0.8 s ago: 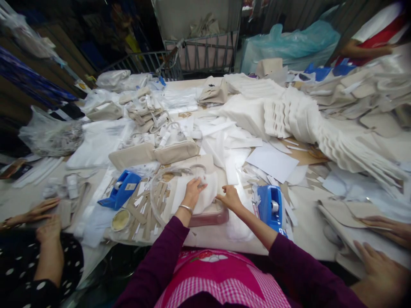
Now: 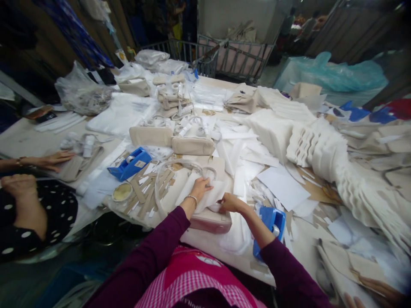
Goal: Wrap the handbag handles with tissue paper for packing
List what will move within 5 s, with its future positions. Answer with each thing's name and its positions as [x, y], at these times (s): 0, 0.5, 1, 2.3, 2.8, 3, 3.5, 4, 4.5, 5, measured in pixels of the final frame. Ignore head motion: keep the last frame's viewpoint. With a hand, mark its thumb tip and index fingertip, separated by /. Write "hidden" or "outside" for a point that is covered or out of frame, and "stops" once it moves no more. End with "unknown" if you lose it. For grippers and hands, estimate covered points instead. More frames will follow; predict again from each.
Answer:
white tissue strip: [215, 206] [218, 230] [210, 216] [230, 211] [222, 196] [220, 195] [217, 192] [215, 194] [213, 195] [213, 196]
left hand: [212, 179]/[210, 180] [213, 180]/[210, 182] [219, 183]/[219, 183] [220, 187]/[219, 188] [218, 188]/[217, 189] [219, 190]/[219, 192] [222, 195]/[221, 197] [220, 196]/[221, 195] [218, 197]/[215, 197] unknown
right hand: [222, 210]/[216, 205] [229, 203]/[226, 199] [228, 202]/[222, 193] [228, 210]/[223, 207] [225, 202]/[223, 200] [223, 201]/[220, 202] [220, 200]/[220, 203] [216, 190]/[219, 187] [213, 190]/[217, 187] [166, 182]/[163, 183]

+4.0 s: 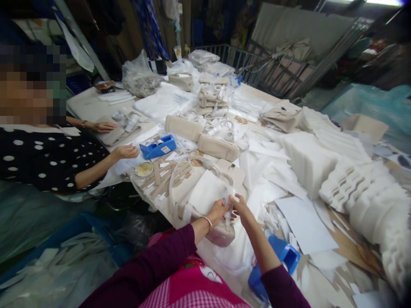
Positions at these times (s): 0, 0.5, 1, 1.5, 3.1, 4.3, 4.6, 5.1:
white tissue strip: [229, 202] [226, 202] [225, 203] [224, 204] [230, 206] [228, 210] stops
right hand: [232, 198]/[234, 197] [227, 197]/[232, 196] [185, 173]/[181, 173] [191, 167]/[190, 168] unknown

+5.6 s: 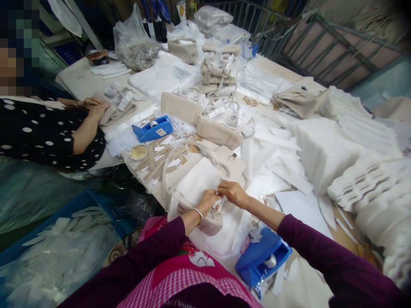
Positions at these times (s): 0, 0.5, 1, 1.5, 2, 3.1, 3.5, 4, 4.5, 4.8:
white tissue strip: [218, 202] [218, 200] [223, 194] [223, 197] [221, 196] [223, 190] [223, 193] [225, 193] [222, 192] [220, 195]
piece of clear tape: hidden hidden hidden [265, 302] hidden [224, 191] [225, 194] hidden hidden hidden
right hand: [222, 193]/[220, 197] [233, 198]/[220, 194] [293, 289]/[289, 281] [271, 297]/[274, 298] unknown

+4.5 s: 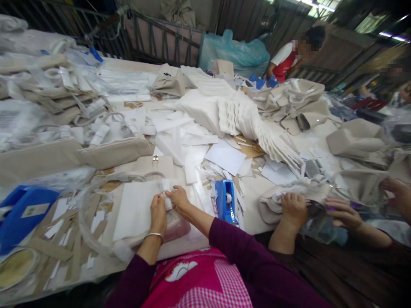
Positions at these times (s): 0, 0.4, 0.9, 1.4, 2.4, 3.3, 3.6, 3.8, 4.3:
beige handbag with wrapped strap: [149, 210] [149, 210] [152, 217] [151, 210] [157, 214] stops
left hand: [165, 194]/[166, 195] [163, 199]/[163, 197] [114, 218]/[117, 212] [128, 213]/[131, 204] [49, 188]/[59, 178] unknown
right hand: [163, 192]/[170, 185] [166, 195]/[168, 191] [174, 202]/[176, 201] [157, 196]/[158, 185] [117, 202]/[118, 196] [110, 221]/[112, 217] [131, 209]/[126, 217] [144, 207]/[145, 205] [152, 196]/[151, 202]

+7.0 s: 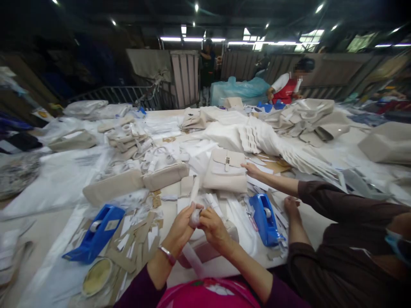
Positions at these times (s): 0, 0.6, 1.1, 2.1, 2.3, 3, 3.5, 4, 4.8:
white tissue strip: [194, 260] [194, 260] [194, 260] [194, 260] [194, 260] [194, 260] [200, 265] [180, 220] [193, 223]
left hand: [198, 205]/[203, 209] [194, 207]/[194, 208] [192, 203]/[195, 205] [191, 198]/[194, 205] [191, 198]/[194, 205] [183, 214]/[183, 206] [184, 257]/[192, 250] [180, 227]/[180, 227] [187, 217]/[188, 220]

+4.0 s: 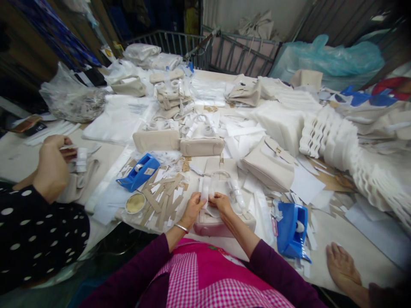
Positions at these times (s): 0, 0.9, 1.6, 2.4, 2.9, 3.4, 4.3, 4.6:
white tissue strip: [205, 190] [215, 198] [212, 198] [215, 192] [213, 196] stops
left hand: [208, 199]/[207, 198] [214, 191]/[214, 195] [208, 191]/[212, 195] [210, 202]/[211, 202] [212, 201]/[207, 204] unknown

